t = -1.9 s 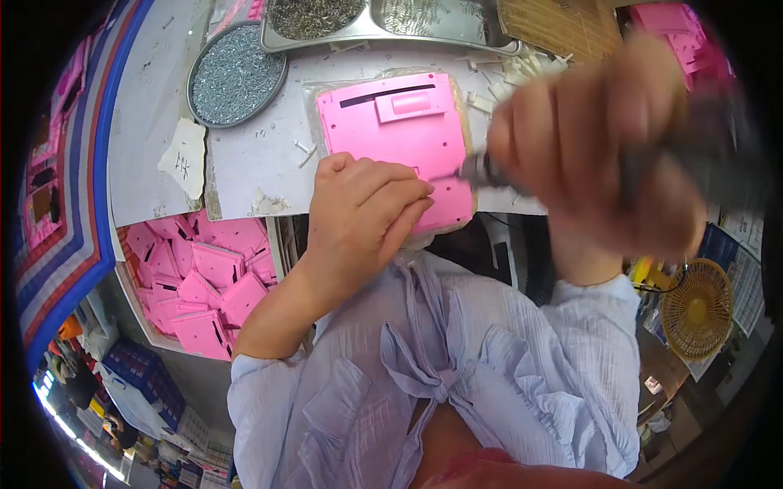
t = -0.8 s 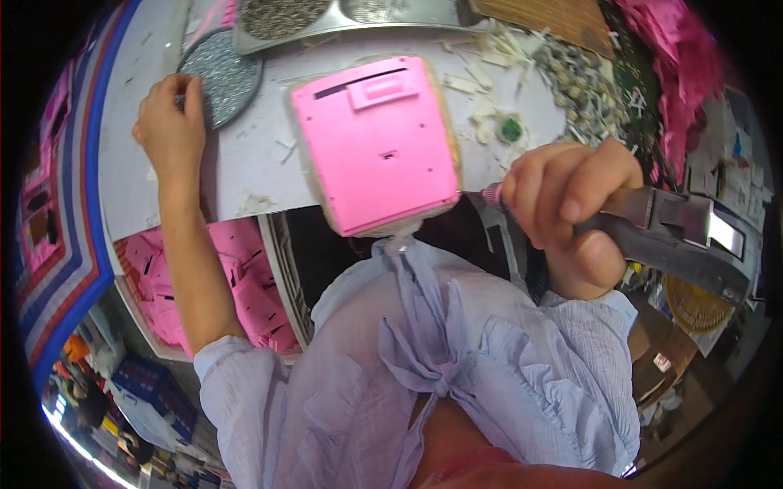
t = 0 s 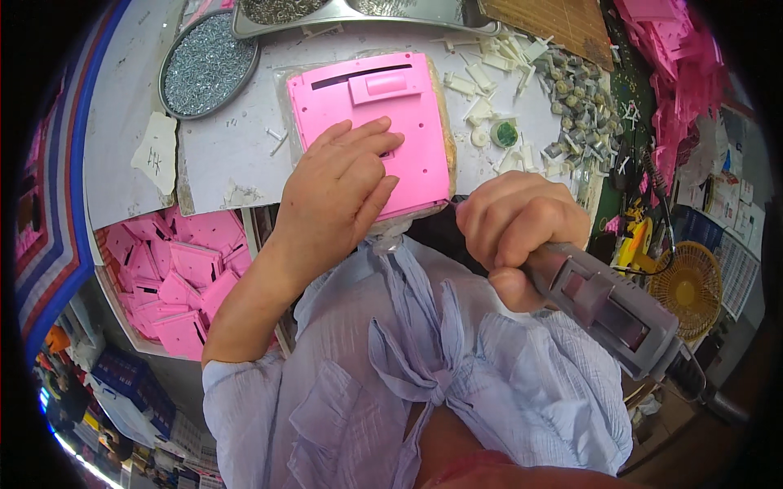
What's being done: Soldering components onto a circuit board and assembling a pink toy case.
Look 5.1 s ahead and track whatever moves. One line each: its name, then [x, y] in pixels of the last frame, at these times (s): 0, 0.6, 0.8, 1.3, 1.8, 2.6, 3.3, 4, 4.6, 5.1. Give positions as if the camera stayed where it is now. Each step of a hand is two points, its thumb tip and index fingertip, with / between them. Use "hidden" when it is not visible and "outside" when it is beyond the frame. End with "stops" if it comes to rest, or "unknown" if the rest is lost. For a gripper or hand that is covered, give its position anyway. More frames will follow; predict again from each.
grey electric screwdriver: [593, 300] [634, 206] [618, 170] [611, 104] outside [646, 131] outside outside outside outside
left hand: [386, 179]/[383, 168] [388, 189]/[383, 177] [389, 188]/[382, 177] [397, 192]/[383, 186] [398, 187]/[392, 178] [376, 186]/[367, 174] [292, 163]/[273, 159] [356, 184]/[346, 177] [307, 125]/[290, 128] [313, 141]/[298, 142]
right hand: [490, 285]/[512, 261] [504, 205]/[526, 190] [479, 167]/[511, 156] [505, 125]/[526, 111] [426, 3]/[435, 5] [627, 323]/[576, 181] outside [250, 26]/[284, 19] outside outside

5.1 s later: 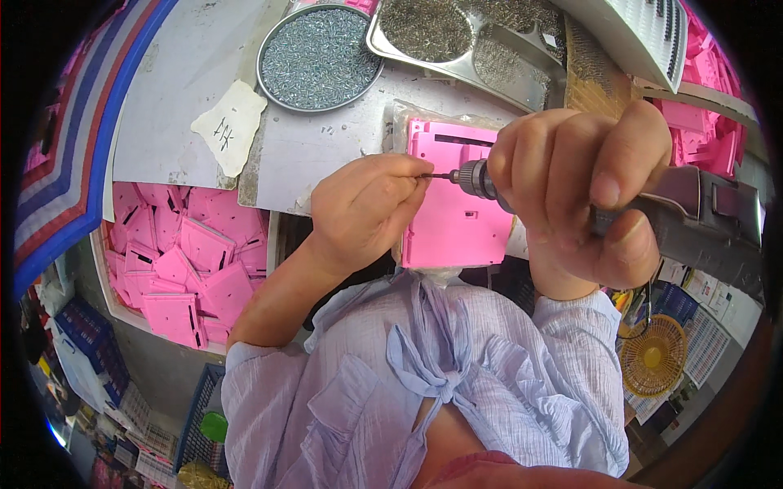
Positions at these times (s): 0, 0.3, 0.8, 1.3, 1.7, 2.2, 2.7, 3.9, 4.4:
grey electric screwdriver: [661, 210] [666, 199] [593, 104] [592, 162] [636, 293] [593, 304] [528, 316] [622, 292] [561, 103]
left hand: [426, 185]/[419, 184] [405, 183]/[403, 178] [432, 227]/[427, 226] [435, 222]/[426, 225] [426, 216]/[426, 211] [360, 203]/[350, 212] [390, 230]/[383, 231] [392, 245]/[429, 229] [391, 241]/[427, 227]
right hand: [649, 249]/[618, 180] [624, 184]/[592, 134] [467, 94]/[488, 102] [441, 159]/[485, 150] [607, 348]/[588, 276] [522, 333]/[522, 270] [417, 281]/[449, 274] [529, 293]/[530, 263] [401, 150]/[400, 132]

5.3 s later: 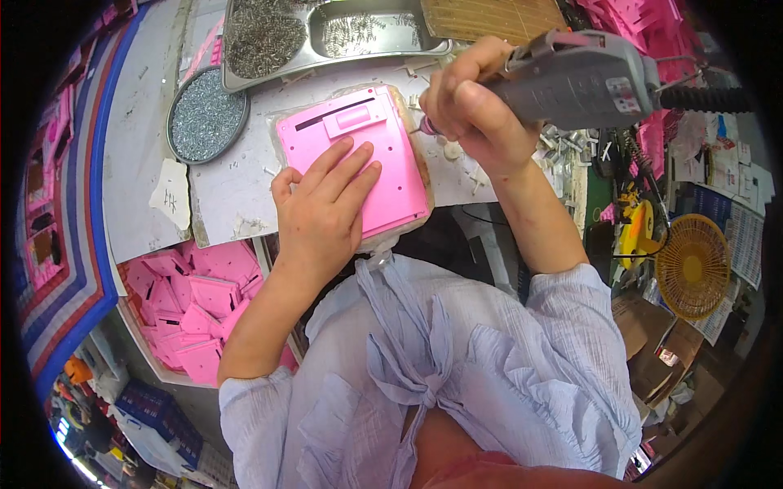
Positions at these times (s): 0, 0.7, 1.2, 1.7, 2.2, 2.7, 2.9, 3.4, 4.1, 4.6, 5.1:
grey electric screwdriver: [557, 88] [604, 161] [583, 107] [618, 48] [623, 35] hidden hidden hidden hidden hidden hidden
closed pink toy case: [355, 163] [359, 168] [203, 318] hidden hidden hidden hidden hidden hidden hidden hidden
open pink toy case with circuit board: hidden hidden hidden hidden [56, 131] [47, 181] [152, 133] [347, 173] [333, 164] [330, 162] [321, 165]
left hand: [344, 202]/[373, 167] [343, 151]/[340, 115] [201, 339]/[205, 340] [92, 201]/[84, 205] [58, 133]/[53, 128] [63, 230]/[56, 218] [196, 210]/[182, 176] [365, 252]/[375, 216] [358, 246]/[359, 215] [367, 205]/[354, 161] [369, 204]/[353, 158]
right hand: [476, 95]/[461, 85] [503, 167]/[498, 145] [613, 109]/[582, 78] [583, 62]/[556, 42] [607, 65]/[592, 40] [351, 185]/[322, 139] [257, 182]/[245, 129] [387, 138]/[408, 142] [387, 134]/[399, 125] [368, 170]/[362, 138] [366, 165]/[354, 128]

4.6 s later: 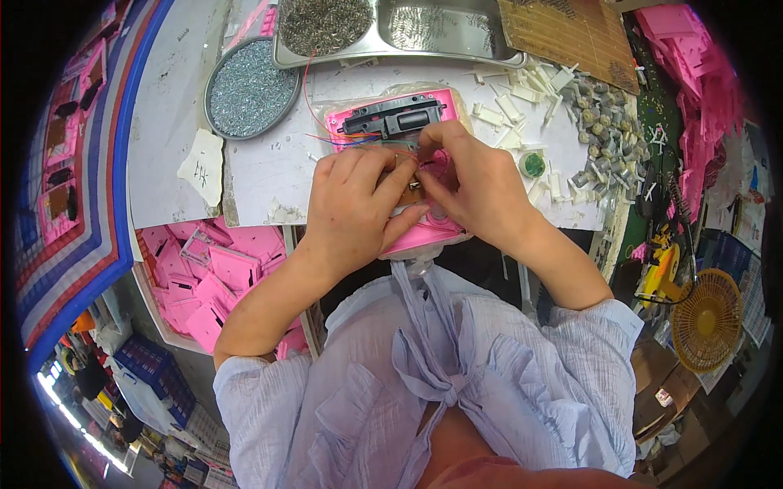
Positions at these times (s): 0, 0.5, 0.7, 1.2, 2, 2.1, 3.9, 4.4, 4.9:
open pink toy case with circuit board: [401, 171] [394, 172] [394, 172] [399, 173] [401, 171] [401, 172] [416, 154] [408, 154] [407, 156]
left hand: [417, 210]/[412, 162] [419, 209]/[411, 159] [419, 210]/[410, 160] [415, 198]/[410, 150] [426, 276]/[438, 264] [415, 273]/[424, 263] [370, 239]/[367, 224] stops
right hand: [424, 173]/[425, 140] [423, 167]/[418, 127] [424, 184]/[411, 142] [428, 169]/[414, 130] [442, 258]/[433, 216] [437, 258]/[427, 217] [467, 193]/[457, 177] [450, 220]/[447, 198] [448, 213]/[445, 195]

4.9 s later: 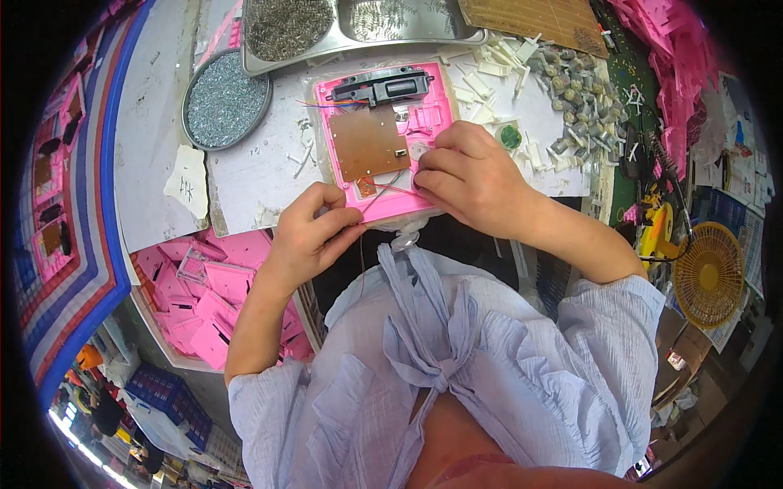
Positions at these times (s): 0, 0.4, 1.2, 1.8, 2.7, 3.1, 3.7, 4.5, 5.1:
white plastic latch piece: hidden hidden [545, 128] [439, 183] [501, 161] [444, 147] [417, 151] hidden hidden
small grey plastic part: hidden hidden hidden hidden hidden hidden hidden [528, 103] [538, 163]
left hand: [361, 230]/[356, 215] [359, 238]/[356, 219] [390, 32]/[396, 12] [400, 188]/[415, 183] [430, 147]/[428, 138] [384, 144]/[379, 142] [384, 142]/[382, 139] [439, 138]/[431, 116] [533, 140]/[511, 147]
right hand: [431, 194]/[426, 177] [481, 112]/[479, 97] [535, 146]/[541, 117] [465, 198]/[450, 173] [504, 179]/[506, 153] [462, 164]/[457, 147] [434, 165]/[426, 148] [510, 109]/[524, 87] [542, 172]/[543, 164]

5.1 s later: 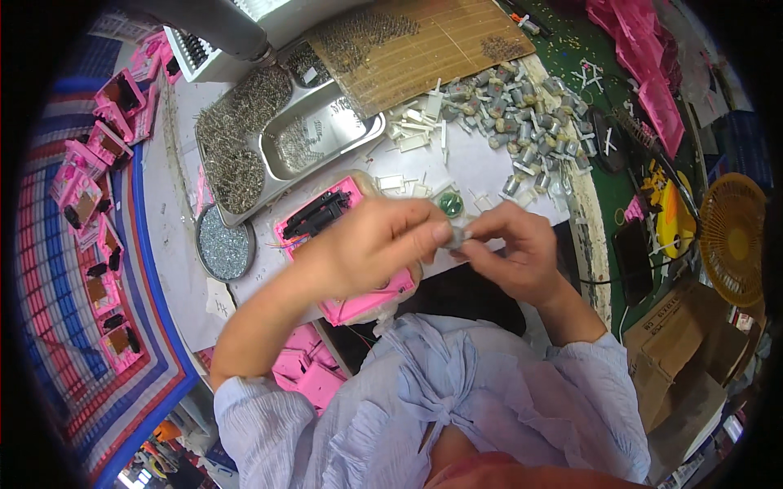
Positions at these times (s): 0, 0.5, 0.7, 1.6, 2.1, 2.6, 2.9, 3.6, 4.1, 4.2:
small grey plastic part: [456, 236] [489, 211] [496, 196] [458, 198] [400, 276] [402, 280] [393, 292] [382, 294] [396, 266] [393, 267]
left hand: [435, 222]/[431, 228] [355, 71]/[366, 60] [362, 62]/[359, 55] [385, 294]/[386, 286] [391, 296]/[376, 275] [390, 300]/[375, 284] [378, 295]/[366, 292] [377, 302]/[362, 296] [378, 283]/[367, 275] [380, 282]/[371, 276]
right hand: [463, 244]/[465, 233] [500, 227]/[494, 192] [493, 217]/[484, 169] [464, 217]/[448, 186] [405, 294]/[382, 256] [410, 299]/[387, 265] [403, 299]/[382, 282] [401, 300]/[381, 294] [413, 273]/[392, 269] [411, 277]/[391, 270]

